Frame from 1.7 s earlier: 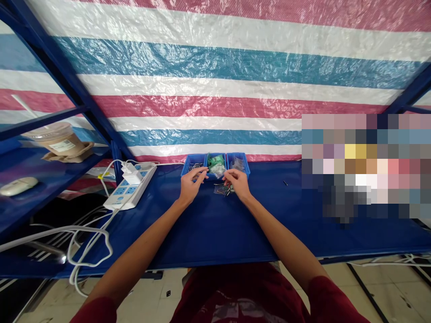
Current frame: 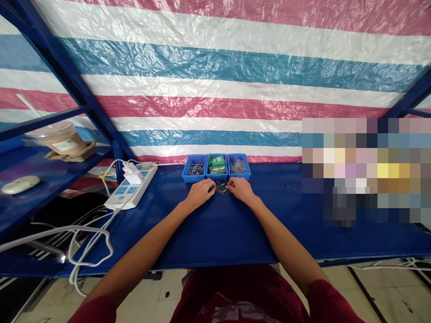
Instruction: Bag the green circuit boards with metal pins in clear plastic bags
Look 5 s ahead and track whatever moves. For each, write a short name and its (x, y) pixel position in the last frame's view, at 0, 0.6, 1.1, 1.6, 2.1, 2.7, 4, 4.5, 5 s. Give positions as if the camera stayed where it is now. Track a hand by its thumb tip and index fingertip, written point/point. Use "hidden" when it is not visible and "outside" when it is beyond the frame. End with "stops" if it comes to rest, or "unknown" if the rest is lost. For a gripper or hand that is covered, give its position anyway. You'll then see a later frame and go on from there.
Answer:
thin metal pin: (222, 187) (218, 182) (218, 178) stops
left hand: (214, 188)/(215, 190) (212, 181)/(213, 183) stops
right hand: (227, 187)/(229, 187) (223, 182)/(222, 182) (224, 177)/(223, 179) (222, 178)/(221, 178) (222, 178)/(220, 181) (222, 179)/(220, 183) (221, 179)/(219, 181) (222, 178)/(222, 184) (222, 179)/(220, 178)

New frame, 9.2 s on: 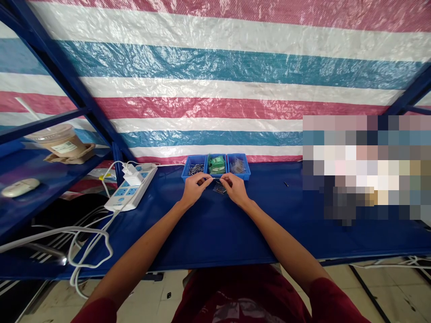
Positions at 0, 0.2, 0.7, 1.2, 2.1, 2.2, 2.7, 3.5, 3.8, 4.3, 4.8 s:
thin metal pin: (217, 179) (217, 179) (216, 179) (194, 168) hidden hidden hidden hidden hidden hidden hidden
thin metal pin: hidden hidden hidden hidden hidden hidden (223, 187) (222, 181) (218, 183) (216, 180) (217, 179)
left hand: (212, 179)/(211, 181) (212, 179)/(211, 183) (214, 181)/(213, 185) (194, 167)/(195, 170) (205, 175)/(208, 176) (205, 176)/(209, 176) (207, 177)/(210, 178) (209, 179)/(214, 177) (214, 184)/(216, 184) (212, 181)/(213, 182) (212, 181)/(213, 182)
right hand: (221, 179)/(220, 181) (221, 179)/(220, 182) (221, 179)/(220, 183) (224, 181)/(225, 185) (225, 191)/(224, 190) (225, 190)/(224, 187) (226, 190)/(224, 188) (223, 184)/(220, 180) (223, 183)/(219, 180) (221, 181)/(219, 181) (222, 179)/(220, 179)

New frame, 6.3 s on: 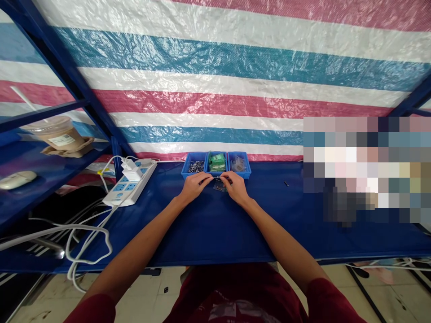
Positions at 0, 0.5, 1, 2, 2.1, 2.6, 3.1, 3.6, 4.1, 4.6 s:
left hand: (212, 179)/(213, 179) (211, 178)/(212, 178) (211, 179)/(212, 179) (210, 175)/(212, 175) (209, 174)/(211, 174) (212, 177)/(214, 175) (213, 177)/(213, 176) (212, 176)/(208, 186) (210, 175)/(212, 181) (214, 178)/(215, 177)

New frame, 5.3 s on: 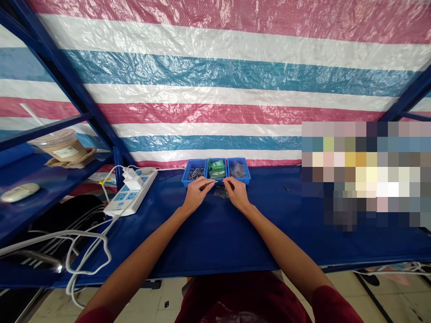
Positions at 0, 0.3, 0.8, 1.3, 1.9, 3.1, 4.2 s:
small clear plastic bag: (220, 193) (220, 193) (220, 193) (220, 193) (220, 193) (218, 187) (215, 185)
thin metal pin: (219, 181) (217, 185) (215, 187) (216, 184) (198, 172) hidden hidden
left hand: (215, 184)/(216, 182) (215, 184)/(213, 191) (214, 184)/(211, 195) (213, 184)/(211, 189) (201, 173)/(203, 181) (214, 187)/(216, 188) (214, 184)/(212, 186)
right hand: (225, 181)/(222, 184) (220, 185)/(218, 184) (218, 187)/(217, 190) (222, 183)/(220, 187) (228, 189)/(230, 187) (218, 186)/(219, 187) (222, 184)/(218, 182)

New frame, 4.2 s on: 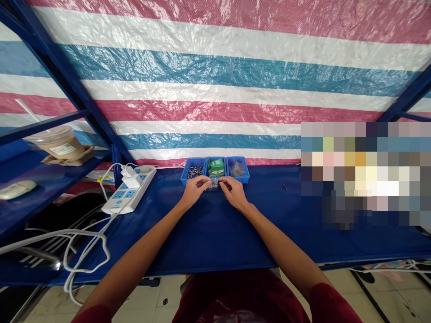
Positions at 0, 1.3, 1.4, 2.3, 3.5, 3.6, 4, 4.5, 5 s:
left hand: (213, 183)/(211, 184) (214, 183)/(211, 191) (211, 179)/(212, 189) (215, 191)/(219, 187) (211, 184)/(212, 185) (211, 184)/(212, 185) (210, 183)/(211, 184) (210, 183)/(211, 187) (212, 185)/(212, 188)

